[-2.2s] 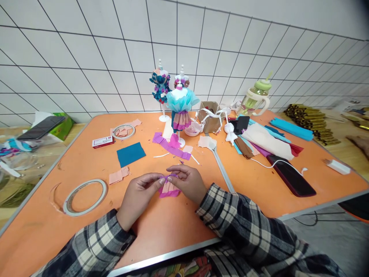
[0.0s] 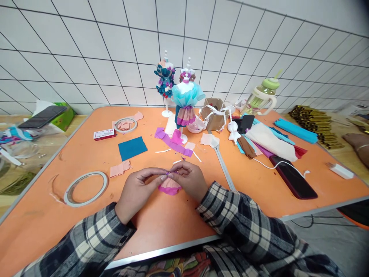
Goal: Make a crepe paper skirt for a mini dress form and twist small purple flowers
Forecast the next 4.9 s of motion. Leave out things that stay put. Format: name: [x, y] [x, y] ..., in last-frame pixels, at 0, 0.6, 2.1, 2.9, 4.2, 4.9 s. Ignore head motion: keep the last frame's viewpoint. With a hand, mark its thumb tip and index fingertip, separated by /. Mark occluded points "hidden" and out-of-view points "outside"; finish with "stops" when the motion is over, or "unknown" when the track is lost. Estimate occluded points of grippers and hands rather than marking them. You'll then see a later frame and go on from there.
pleated peach and magenta crepe paper skirt piece: [170, 185] [170, 186] [169, 187] [170, 181] [167, 168] [160, 180]
left hand: [167, 176]/[167, 175] [169, 177]/[169, 177] [170, 180]/[171, 178] [169, 178]/[166, 166] [160, 171]/[160, 157] [162, 171]/[160, 172]
right hand: [166, 176]/[170, 173] [168, 176]/[171, 175] [174, 177]/[173, 179] [175, 172]/[178, 171] [172, 163]/[173, 163] [163, 172]/[162, 170]

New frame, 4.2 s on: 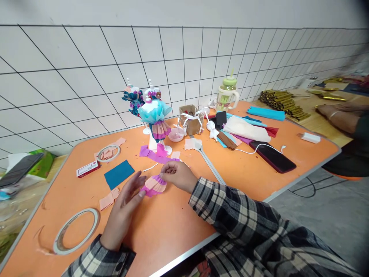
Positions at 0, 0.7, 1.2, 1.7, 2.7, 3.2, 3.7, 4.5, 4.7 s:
pleated peach and magenta crepe paper skirt piece: [155, 185] [150, 199] [169, 178] [176, 170] [142, 174] [143, 175] [146, 174] [141, 184] [130, 177]
mini dress form with turquoise paper skirt: [156, 120] [156, 120] [156, 120] [157, 116] [136, 153] [138, 151] [134, 150] [129, 157] [115, 152]
left hand: [147, 190]/[146, 176] [149, 189]/[149, 191] [152, 164]/[145, 156] [160, 112]/[154, 113] [129, 142]/[135, 134] [130, 143]/[133, 139] [144, 149]/[135, 138] [137, 161]/[138, 147] [127, 156]/[124, 155]
right hand: [159, 178]/[160, 178] [150, 190]/[149, 188] [171, 168]/[170, 167] [178, 162]/[179, 160] [148, 154]/[148, 154] [150, 155]/[150, 153] [148, 154]/[153, 143] [140, 160]/[162, 144] [141, 144]/[157, 138]

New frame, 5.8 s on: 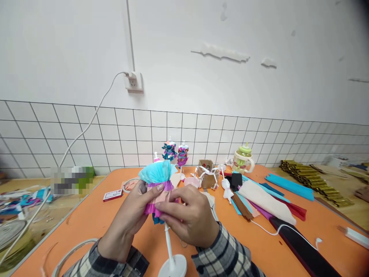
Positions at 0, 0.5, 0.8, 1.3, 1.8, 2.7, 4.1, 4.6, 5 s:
pleated peach and magenta crepe paper skirt piece: [159, 199] [157, 194] [148, 193] [111, 211] [120, 217] [133, 222] [138, 228] stops
mini dress form with turquoise paper skirt: [157, 185] [152, 181] [143, 182] [115, 210] [115, 209] [129, 214] [124, 218] [127, 217] [128, 216]
small metal scissors: [187, 234] [187, 234] [187, 234] [184, 235] [187, 240] [200, 240] [158, 257] [157, 259] [156, 261]
left hand: [165, 184]/[159, 184] [158, 182]/[153, 180] [147, 183]/[144, 178] [108, 201]/[124, 196] [117, 213]/[119, 206] [132, 225]/[137, 205] [142, 234]/[136, 211] [145, 225]/[141, 213] [144, 226]/[143, 220]
right hand: [162, 216]/[160, 210] [178, 195]/[179, 202] [181, 192]/[182, 197] [190, 243]/[187, 242] [195, 245]/[189, 246] [196, 251]/[196, 246] outside/[156, 266] outside/[155, 270] outside/[148, 270]

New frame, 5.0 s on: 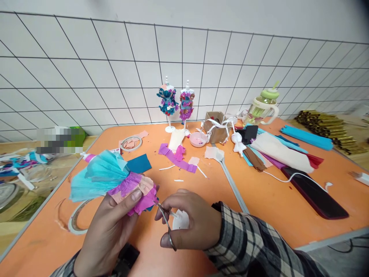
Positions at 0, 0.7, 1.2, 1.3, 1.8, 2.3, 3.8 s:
pleated peach and magenta crepe paper skirt piece: [137, 191] [140, 190] [148, 181] [149, 183] [145, 186] stops
mini dress form with turquoise paper skirt: [115, 182] [117, 180] [148, 176] [146, 176] [144, 179] stops
small metal scissors: [165, 217] [176, 209] [180, 185] [178, 185] [174, 194] [178, 203] [181, 212]
tiny magenta paper offcut: hidden [166, 190] [174, 184] [173, 186] [170, 195] [171, 207] [179, 221]
left hand: [143, 190]/[141, 182] [143, 184]/[141, 177] [153, 178]/[143, 172] [147, 178]/[143, 175] [171, 195]/[169, 198] [164, 197]/[169, 199] [178, 217]/[177, 228]
right hand: [156, 252]/[158, 226] [170, 228]/[171, 212] [181, 196]/[183, 180] [181, 196]/[182, 181] [177, 204]/[177, 189] [176, 199]/[177, 189] [178, 193]/[178, 201]

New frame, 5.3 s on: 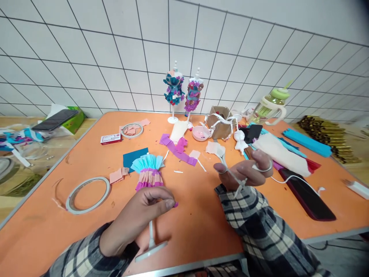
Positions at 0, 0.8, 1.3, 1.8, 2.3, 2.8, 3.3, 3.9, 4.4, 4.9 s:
pleated peach and magenta crepe paper skirt piece: [149, 178] [149, 178] [149, 178] [149, 178] [149, 178] [155, 184] [159, 176] [164, 176] stops
mini dress form with turquoise paper skirt: [149, 171] [149, 171] [149, 171] [149, 171] [149, 171] [149, 175] [156, 171] [161, 170] stops
small metal scissors: [238, 182] [185, 203] [181, 216] [204, 202] [173, 185] [172, 185] [173, 187] [177, 196] [177, 178] [177, 178]
tiny magenta paper offcut: [175, 205] [181, 210] [176, 229] [171, 221] [165, 189] hidden hidden hidden hidden hidden
left hand: [176, 204]/[173, 208] [183, 210]/[181, 217] [179, 227]/[180, 229] [173, 229]/[173, 224] [163, 187]/[172, 189] [161, 180]/[167, 183] [165, 191]/[166, 189] [172, 198]/[171, 196] [168, 195]/[169, 191] [167, 194]/[165, 192]
right hand: [215, 164]/[237, 170] [175, 188]/[181, 192] [176, 197]/[178, 207] [185, 173]/[198, 169] [183, 172]/[171, 173] [183, 183]/[168, 176] [183, 187]/[168, 179] [187, 197]/[172, 187] [181, 187]/[173, 185] [179, 186]/[173, 185]

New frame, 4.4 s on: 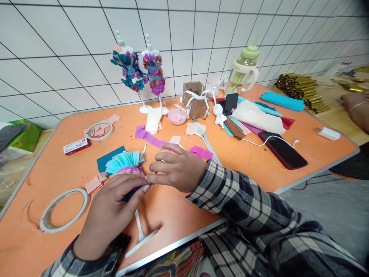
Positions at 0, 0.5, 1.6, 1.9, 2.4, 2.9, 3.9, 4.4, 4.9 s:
pleated peach and magenta crepe paper skirt piece: [130, 172] [131, 174] [131, 176] [131, 175] [127, 172] [120, 167] [119, 171] stops
mini dress form with turquoise paper skirt: [126, 165] [125, 168] [129, 170] [128, 168] [117, 164] [95, 157] [89, 160] stops
small metal scissors: [152, 169] [151, 170] [163, 183] [161, 191] [147, 192] [149, 189] [153, 190] stops
left hand: [146, 189]/[148, 184] [144, 189]/[145, 186] [136, 172]/[124, 183] [134, 167]/[126, 174] unknown
right hand: [156, 177]/[149, 178] [155, 177]/[149, 177] [156, 190]/[159, 201] [158, 194]/[156, 208] [136, 223]/[148, 204] [139, 217]/[151, 204] [137, 214]/[150, 204] [139, 216]/[151, 206] [138, 219]/[151, 208]

